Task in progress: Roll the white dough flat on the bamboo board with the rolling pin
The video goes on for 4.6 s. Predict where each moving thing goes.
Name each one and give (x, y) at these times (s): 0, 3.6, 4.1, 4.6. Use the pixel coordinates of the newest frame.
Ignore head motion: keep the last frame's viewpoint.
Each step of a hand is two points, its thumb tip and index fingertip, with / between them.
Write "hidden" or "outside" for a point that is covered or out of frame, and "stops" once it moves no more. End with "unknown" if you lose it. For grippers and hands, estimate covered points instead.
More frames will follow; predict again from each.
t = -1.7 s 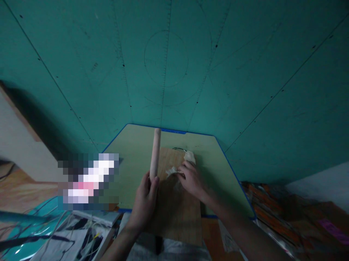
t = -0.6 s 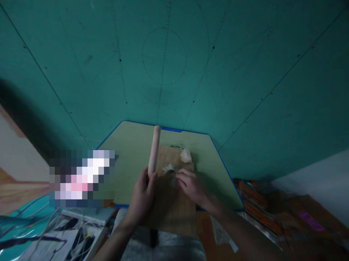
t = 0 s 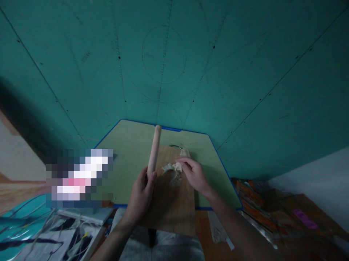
wooden rolling pin: (153, 158) (215, 199) (212, 190) (213, 192)
right hand: (181, 164)/(175, 163) (221, 209)/(220, 208) (217, 198)/(219, 200) (214, 198)/(215, 200)

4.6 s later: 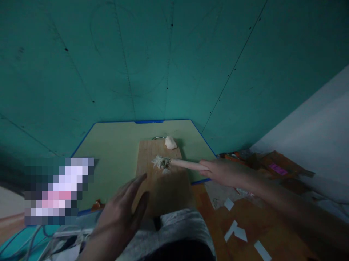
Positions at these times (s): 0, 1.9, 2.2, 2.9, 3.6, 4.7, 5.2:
wooden rolling pin: (198, 167) hidden (192, 172) (187, 171) (186, 174) (176, 170) (187, 174)
bamboo cutting board: (163, 174) (163, 174) (163, 174) (159, 170) (157, 170) stops
ragged piece of white dough: (161, 162) (161, 162) (161, 162) (161, 162) (161, 162) (152, 161) (154, 161)
left hand: (147, 191)/(148, 176) (26, 258)/outside (41, 253)/(46, 258) (167, 194)/(148, 171) (168, 189)/(148, 172) (167, 191)/(147, 175) (168, 192)/(149, 175)

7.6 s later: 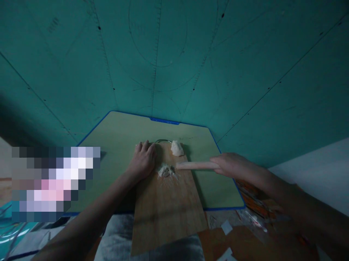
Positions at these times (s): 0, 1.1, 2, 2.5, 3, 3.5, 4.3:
wooden rolling pin: hidden (190, 146) (163, 133) (164, 141) (163, 141) (164, 141) hidden
left hand: (155, 152)/(156, 145) (154, 151)/(155, 147) (158, 137)/(161, 140) (148, 150)/(155, 143) (147, 151)/(155, 141) (147, 150)/(155, 143) (148, 147)/(151, 146)

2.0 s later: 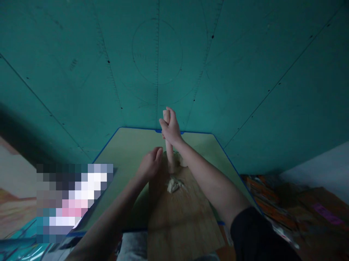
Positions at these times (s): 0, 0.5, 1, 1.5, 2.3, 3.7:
wooden rolling pin: (169, 144) (170, 152) (170, 153) (170, 153) hidden (171, 149)
left hand: (164, 150)/(167, 152) (156, 162)/(162, 155) (154, 163)/(161, 153) (155, 163)/(162, 154) (155, 160)/(158, 158) (152, 162)/(158, 155)
right hand: (155, 124)/(156, 109) (159, 130)/(159, 120) (162, 129)/(163, 120) (161, 130)/(162, 122) unknown

